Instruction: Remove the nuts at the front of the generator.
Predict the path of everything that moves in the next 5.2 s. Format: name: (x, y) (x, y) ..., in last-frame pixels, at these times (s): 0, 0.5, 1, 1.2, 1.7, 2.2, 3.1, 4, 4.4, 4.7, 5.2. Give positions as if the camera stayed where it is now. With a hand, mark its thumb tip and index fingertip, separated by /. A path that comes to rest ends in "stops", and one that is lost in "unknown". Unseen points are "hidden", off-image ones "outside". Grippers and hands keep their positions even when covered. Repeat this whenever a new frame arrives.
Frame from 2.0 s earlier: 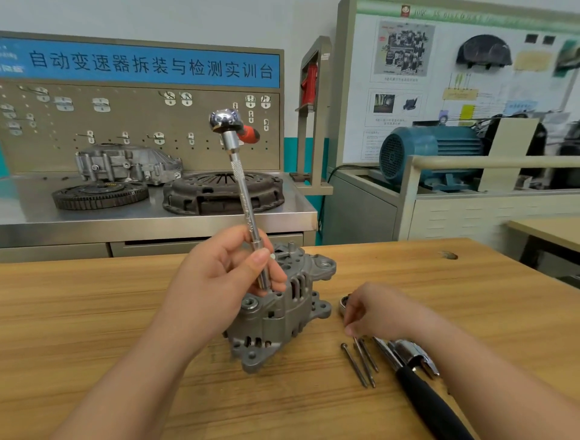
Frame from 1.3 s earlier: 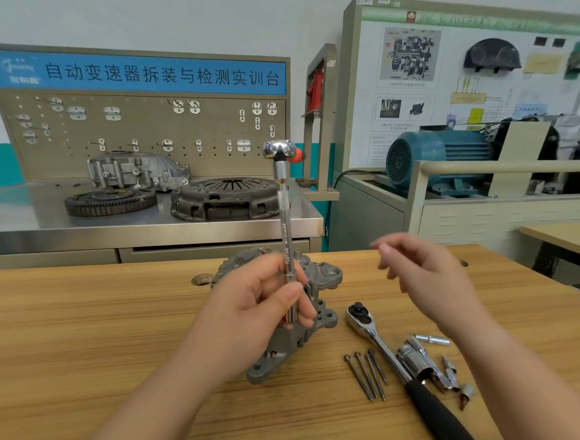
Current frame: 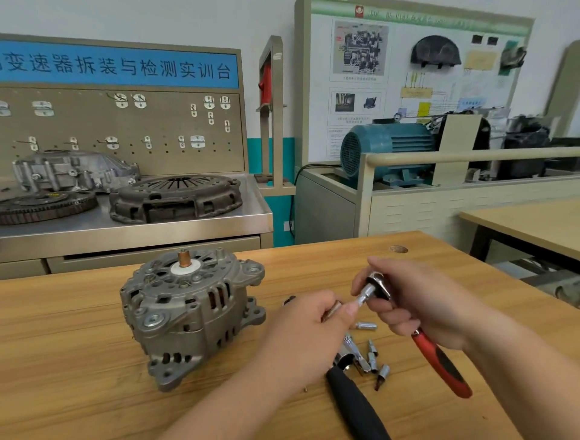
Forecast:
gray alternator with pulley: (188, 308) (188, 308) (188, 308) (188, 308) (188, 308) (188, 308) (189, 312) (159, 334) (162, 338) (160, 338) (139, 340)
red-handled ratchet: (420, 337) (501, 328) (435, 354) (430, 351) (432, 355) (401, 343) stops
long thin extension bar: (349, 308) (328, 300) (385, 337) (402, 351) (433, 370) (407, 376) stops
left hand: (353, 294)/(355, 324) (328, 295)/(330, 320) (389, 314)/(387, 306) (403, 335)/(393, 316) (400, 331)/(393, 307) (323, 261)/(326, 270) (167, 329)/(149, 305) (106, 311)/(107, 302) (124, 400)/(89, 368) (118, 387)/(104, 385) (63, 311)/(62, 337)
right hand: (364, 256)/(352, 294) (473, 273)/(439, 257) (389, 312)/(394, 316) (392, 310)/(398, 317) (392, 305)/(398, 314) (365, 278)/(365, 287) (237, 262)/(235, 266) (205, 273)/(207, 260) (220, 331)/(224, 317) (220, 331)/(237, 320) (178, 264)/(206, 285)

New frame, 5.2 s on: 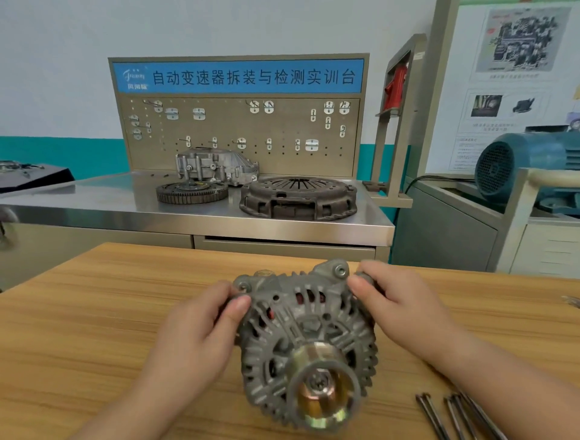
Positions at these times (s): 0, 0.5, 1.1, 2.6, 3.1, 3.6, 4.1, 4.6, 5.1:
gray alternator with pulley: (306, 345) (296, 313) (286, 317) (276, 323) stops
large chrome socket: (519, 426) (519, 426) (519, 426) (519, 426) (518, 418) (454, 368) (454, 363) (446, 375) (444, 378)
short thick extension bar: (570, 439) (570, 439) (570, 439) (570, 439) (570, 439) (570, 439) (570, 439) (479, 349) (475, 351)
left hand: (252, 298)/(242, 320) (239, 256)/(239, 285) (225, 269)/(218, 306) (441, 380)/(447, 394) (463, 374)/(472, 377) (474, 367)/(475, 364) (470, 372)/(488, 373) (464, 385)/(484, 391) (462, 391)/(481, 398)
right hand: (345, 273)/(364, 301) (309, 234)/(323, 263) (283, 240)/(289, 266) (491, 364)/(497, 371) (513, 421)/(498, 390) (497, 358)/(501, 344) (488, 383)/(515, 393) (480, 308)/(481, 329) (445, 313)/(466, 340)

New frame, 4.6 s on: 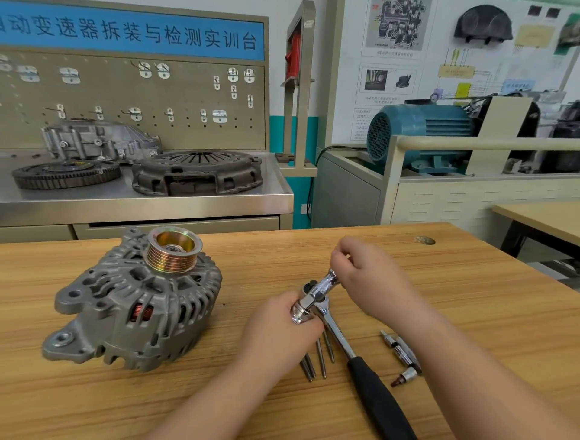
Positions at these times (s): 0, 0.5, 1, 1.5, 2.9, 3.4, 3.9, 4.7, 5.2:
large black-handled ratchet: (356, 363) (356, 363) (356, 363) (356, 363) (389, 326) (404, 331) (397, 355) (352, 371) (351, 374)
large chrome socket: (300, 312) (295, 315) (293, 311) hidden (336, 378) hidden hidden hidden hidden
short thick extension bar: (324, 286) (317, 287) (315, 289) (288, 274) (358, 376) (360, 349) (307, 290) (287, 282) (282, 278)
left hand: (321, 317)/(327, 318) (315, 322)/(323, 324) (303, 318)/(310, 295) (292, 280)/(296, 304) (366, 411)/(342, 378) (348, 352)/(340, 352) (317, 287)/(301, 312) (288, 282)/(274, 300) (278, 279)/(266, 291)
right hand: (331, 253)/(332, 269) (303, 261)/(317, 280) (299, 270)/(312, 288) (310, 284)/(335, 299) (396, 232)/(366, 227) (402, 222)/(376, 229) (371, 238)/(336, 242) (320, 258)/(297, 261) (317, 255)/(295, 260)

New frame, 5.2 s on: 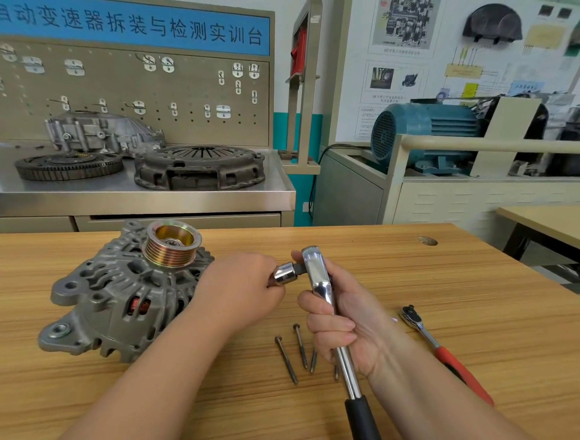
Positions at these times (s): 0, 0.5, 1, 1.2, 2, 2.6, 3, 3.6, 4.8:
gray alternator with pulley: (138, 290) (138, 290) (138, 290) (138, 290) (138, 290) (148, 303) (139, 306) (148, 300) (148, 294)
large black-handled ratchet: (349, 374) (341, 385) (358, 373) (381, 362) (372, 341) (255, 253) (222, 231) (192, 174) (209, 168)
large chrome socket: hidden hidden (269, 293) (293, 257) (268, 235) (166, 221) (162, 234) (165, 224) hidden
short thick extension bar: (281, 275) (270, 283) (292, 281) (330, 250) (317, 226) (193, 194) (181, 208) (177, 199) (199, 201)
left hand: (278, 276)/(265, 288) (265, 303)/(253, 305) (295, 285)/(286, 261) (295, 373)/(279, 345) (195, 264)/(197, 231) (199, 262)/(183, 212) (194, 268)/(182, 228) (200, 257)/(186, 226) (210, 213)/(187, 230)
right hand: (317, 252)/(294, 257) (296, 262)/(272, 273) (317, 258)/(307, 278) (359, 237)/(351, 245) (349, 228)/(329, 228) (182, 160)/(207, 178) (155, 177)/(196, 187) (144, 164)/(193, 178) (163, 147)/(195, 174)

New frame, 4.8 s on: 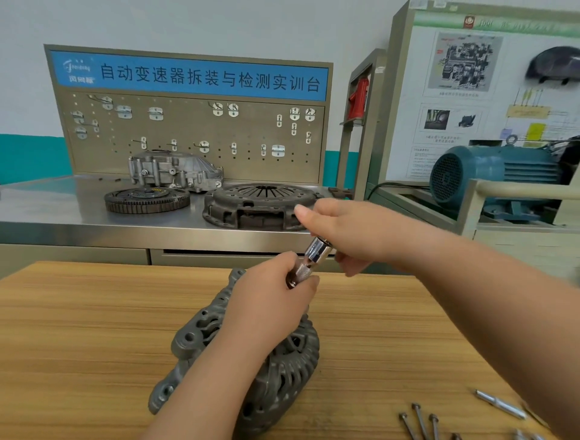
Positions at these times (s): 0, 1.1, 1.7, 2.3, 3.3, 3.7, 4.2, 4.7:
large black-handled ratchet: (385, 249) (198, 186) (293, 194) (296, 194) (261, 185) (253, 179) (172, 199) (292, 190)
short thick extension bar: (310, 259) (300, 267) (300, 271) (296, 278) (295, 279) (291, 280) stops
left hand: (315, 271)/(298, 290) (317, 273)/(302, 294) (314, 279)/(289, 301) (303, 283)/(286, 299) (314, 283)/(298, 295) (302, 282)/(303, 315) (321, 283)/(305, 292) (298, 287)/(302, 317)
right hand: (287, 207)/(303, 229) (273, 246)/(242, 208) (288, 222)/(273, 228) (286, 215)/(283, 218) (256, 230)/(290, 243) (258, 223)/(284, 240) (277, 260)/(246, 245) (288, 210)/(277, 206)

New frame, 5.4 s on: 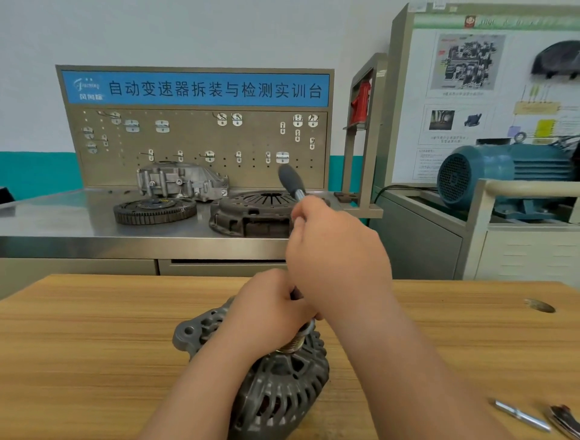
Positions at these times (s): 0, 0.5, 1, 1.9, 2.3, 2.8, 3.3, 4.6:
large black-handled ratchet: (300, 194) (181, 210) (252, 194) (188, 204) (294, 196) (155, 236) (292, 199) (280, 193)
left hand: (301, 297)/(317, 331) (324, 295)/(312, 315) (322, 298)/(316, 306) (325, 295)/(326, 295) (292, 298)/(293, 328) (325, 295)/(329, 307) (314, 298)/(304, 319) (300, 298)/(294, 320)
right hand: (292, 217)/(284, 209) (264, 237)/(241, 243) (248, 243)/(290, 259) (257, 268)/(290, 276) (262, 220)/(285, 237) (270, 287)/(296, 291) (271, 229)/(293, 251) (275, 227)/(295, 249)

